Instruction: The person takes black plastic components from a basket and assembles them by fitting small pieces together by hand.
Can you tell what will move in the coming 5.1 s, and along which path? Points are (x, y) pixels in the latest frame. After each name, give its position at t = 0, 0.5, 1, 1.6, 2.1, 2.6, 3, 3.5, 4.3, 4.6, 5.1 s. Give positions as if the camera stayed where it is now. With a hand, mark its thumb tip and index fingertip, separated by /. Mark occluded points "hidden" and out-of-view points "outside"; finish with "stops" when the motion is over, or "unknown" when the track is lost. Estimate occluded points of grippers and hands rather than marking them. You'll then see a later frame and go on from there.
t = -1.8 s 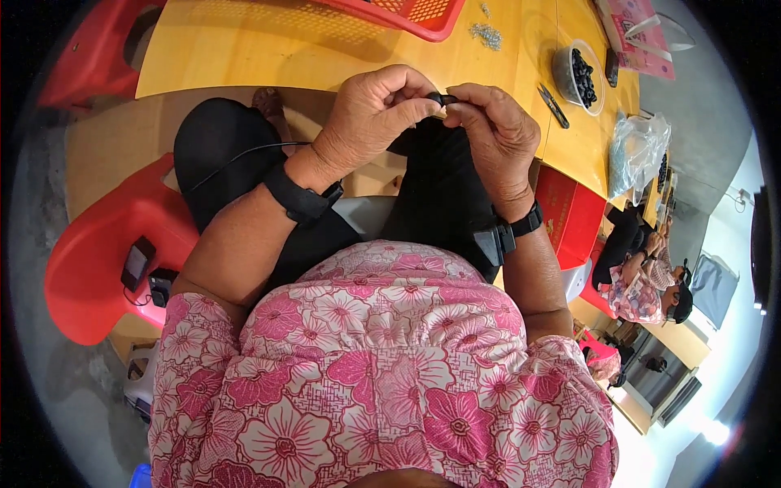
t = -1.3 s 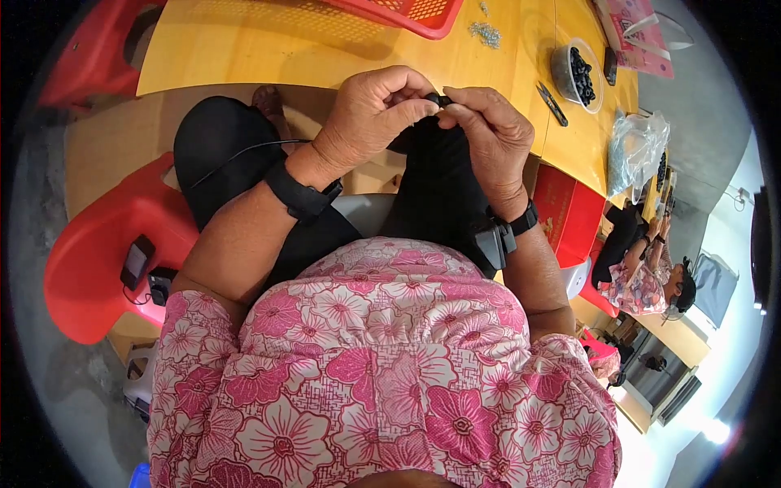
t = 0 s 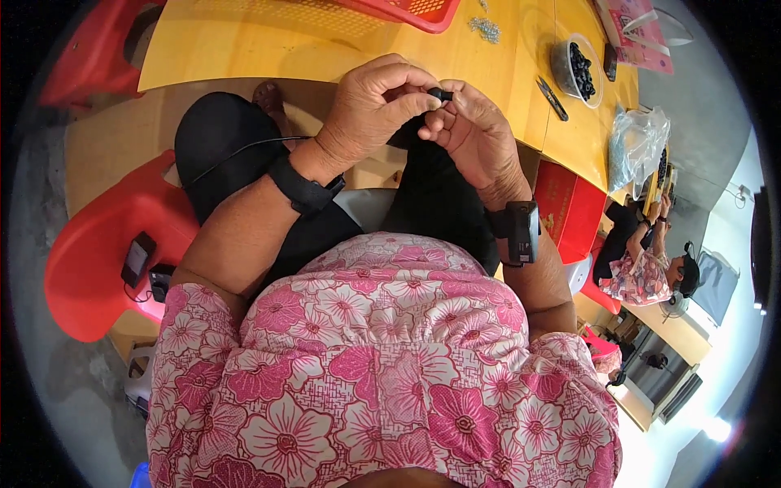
black plastic ball joint: (439, 94) (440, 92) (440, 92) (440, 96) (440, 92) (434, 98) (439, 97) (596, 64) hidden hidden hidden
round black plastic shell: hidden hidden hidden hidden hidden hidden hidden hidden hidden outside (432, 67)
left hand: (431, 99)/(432, 91) (431, 100)/(436, 84) (429, 100)/(436, 84) (427, 104)/(436, 87) (429, 105)/(440, 83) (446, 116)/(451, 85) (447, 111)/(451, 87) (434, 116)/(449, 84) (434, 111)/(434, 97) (432, 110)/(443, 87) (418, 67)/(429, 70)
right hand: (463, 93)/(441, 94) (464, 91)/(437, 98) (459, 94)/(431, 93) (454, 96)/(428, 94) (452, 94)/(429, 92) (435, 107)/(428, 94) (439, 102)/(431, 95) (593, 65)/(601, 67) (378, 5)/outside outside (441, 75)/(432, 62)

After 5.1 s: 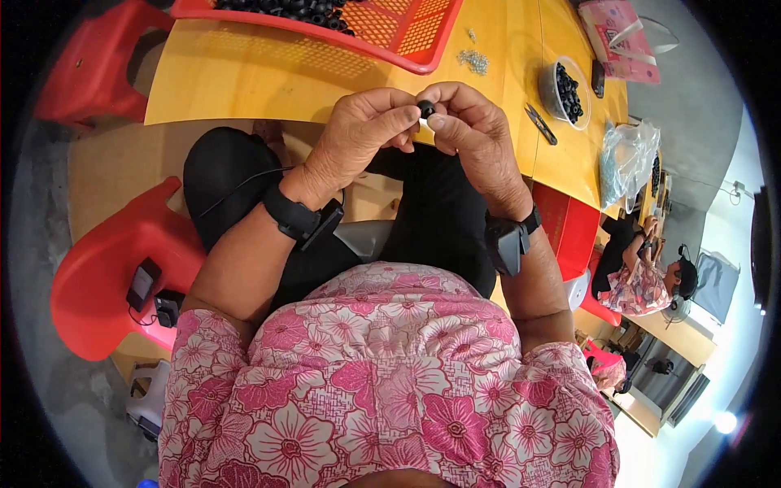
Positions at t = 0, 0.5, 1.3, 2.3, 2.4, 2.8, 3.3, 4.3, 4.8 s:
round black plastic shell: (425, 109) (416, 122) (417, 121) (430, 99) (434, 104) (445, 102) (455, 114) stops
left hand: (412, 109)/(422, 111) (409, 118)/(415, 121) (411, 120)/(417, 121) (420, 96)/(432, 96) (425, 101)/(436, 102) (438, 102)/(445, 104) (450, 117)/(452, 112) (456, 111)/(462, 112) (457, 110)/(461, 111)
right hand: (433, 117)/(424, 104) (449, 102)/(445, 85) (454, 90)/(459, 78) (435, 116)/(445, 98) (440, 115)/(449, 100) (452, 112)/(456, 107) (474, 109)/(470, 110) (462, 123)/(460, 102) (479, 48)/(474, 31)

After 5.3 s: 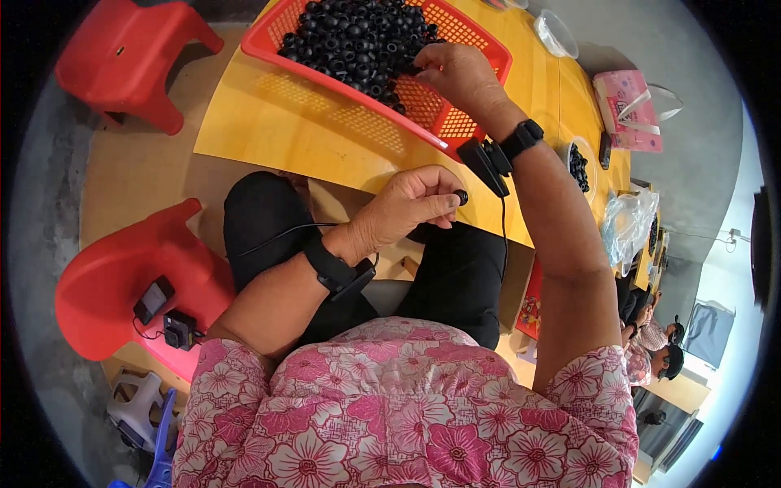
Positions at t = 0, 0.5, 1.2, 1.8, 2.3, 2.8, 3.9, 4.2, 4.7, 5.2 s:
small black plastic insert: hidden (419, 69) (486, 192) (470, 192) (469, 190) (467, 189) stops
left hand: (456, 199)/(461, 195) (454, 198)/(460, 194) (443, 193)/(448, 189) (443, 189)/(453, 188) (446, 192)/(454, 191) (446, 194)/(455, 193) (451, 195)/(454, 193) (452, 197)/(454, 194) stops
right hand: (423, 73)/(421, 64) (433, 74)/(431, 67) (492, 200)/(487, 182) (479, 196)/(472, 185) (479, 191)/(469, 183) (476, 190)/(465, 181) unknown

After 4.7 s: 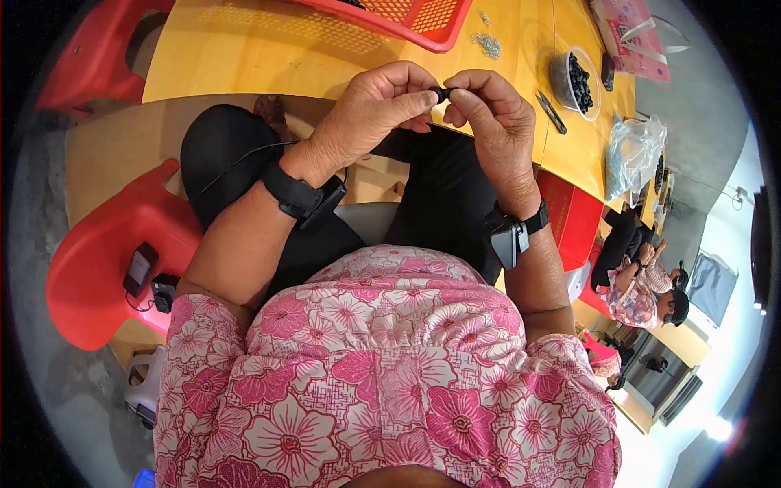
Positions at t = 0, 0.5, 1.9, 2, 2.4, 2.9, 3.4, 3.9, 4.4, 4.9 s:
round black plastic shell: (437, 94) (436, 94) (441, 99) (440, 97) (438, 96) (439, 102) (435, 98) (440, 99) (439, 103) (436, 112)
small black plastic insert: (447, 93) (445, 92) (449, 97) (449, 96) (447, 95) (449, 102) (444, 97) (450, 101) (449, 105) (446, 114)
left hand: (432, 97)/(440, 97) (434, 100)/(438, 96) (439, 102)/(442, 97) (437, 102)/(441, 100) (434, 101)/(439, 98) (436, 107)/(438, 104) (433, 103)/(438, 99) (435, 105)/(441, 96) (435, 109)/(441, 96) (427, 115)/(434, 103)
right hand: (456, 93)/(450, 87) (448, 100)/(451, 94) (456, 101)/(455, 94) (453, 100)/(454, 95) (447, 96)/(453, 94) (450, 106)/(454, 104) (456, 100)/(448, 95) (463, 101)/(440, 108) (468, 103)/(445, 109) (461, 109)/(441, 122)

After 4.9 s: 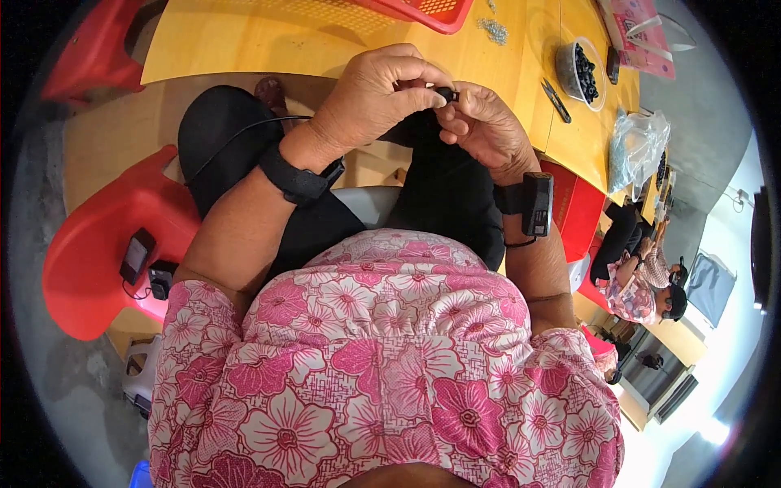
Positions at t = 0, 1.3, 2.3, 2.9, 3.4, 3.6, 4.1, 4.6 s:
round black plastic shell: (445, 94) (436, 109) (435, 97) (431, 99) (435, 94) (436, 94) (431, 97) (427, 92)
small black plastic insert: (455, 96) (443, 110) hidden hidden hidden (445, 97) (442, 99) hidden
left hand: (436, 97)/(443, 86) (426, 109)/(436, 101) (429, 89)/(445, 73) (444, 132)/(444, 85) (431, 104)/(443, 79) (424, 101)/(437, 89) (427, 106)/(428, 95) (428, 99)/(429, 92)
right hand: (471, 92)/(450, 104) (454, 108)/(433, 110) (433, 110)/(430, 91) (431, 113)/(431, 88) (449, 99)/(429, 99) (459, 93)/(434, 106) (457, 95)/(430, 105) (444, 92)/(439, 89)

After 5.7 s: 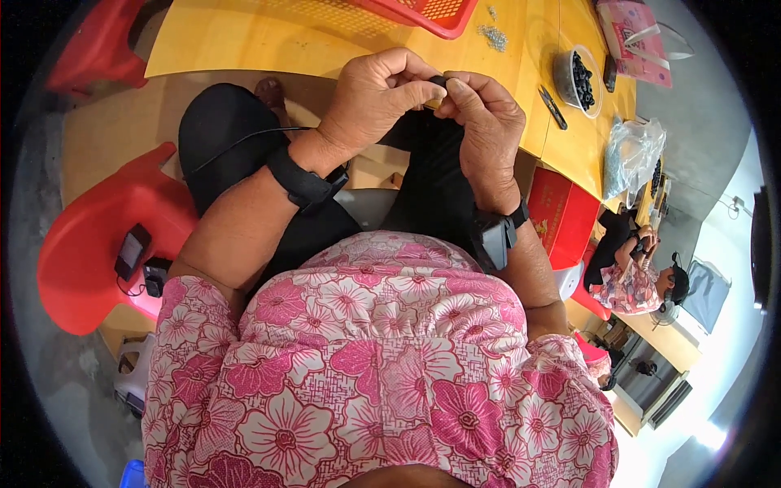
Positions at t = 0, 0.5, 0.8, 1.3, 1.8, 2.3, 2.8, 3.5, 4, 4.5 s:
left hand: (437, 91)/(436, 82) (436, 92)/(434, 83) (434, 87)/(433, 85) (432, 84)/(430, 81) (433, 88)/(432, 83) (434, 90)/(438, 80) (437, 93)/(440, 80) (449, 102)/(456, 70) (458, 119)/(465, 80) (438, 104)/(445, 87)
right hand: (453, 85)/(449, 78) (452, 85)/(446, 86) (452, 81)/(448, 82) (449, 78)/(443, 80) (453, 81)/(447, 81) (465, 87)/(438, 89) (469, 86)/(445, 91) (439, 100)/(438, 88) (443, 110)/(447, 87) (463, 98)/(439, 97)

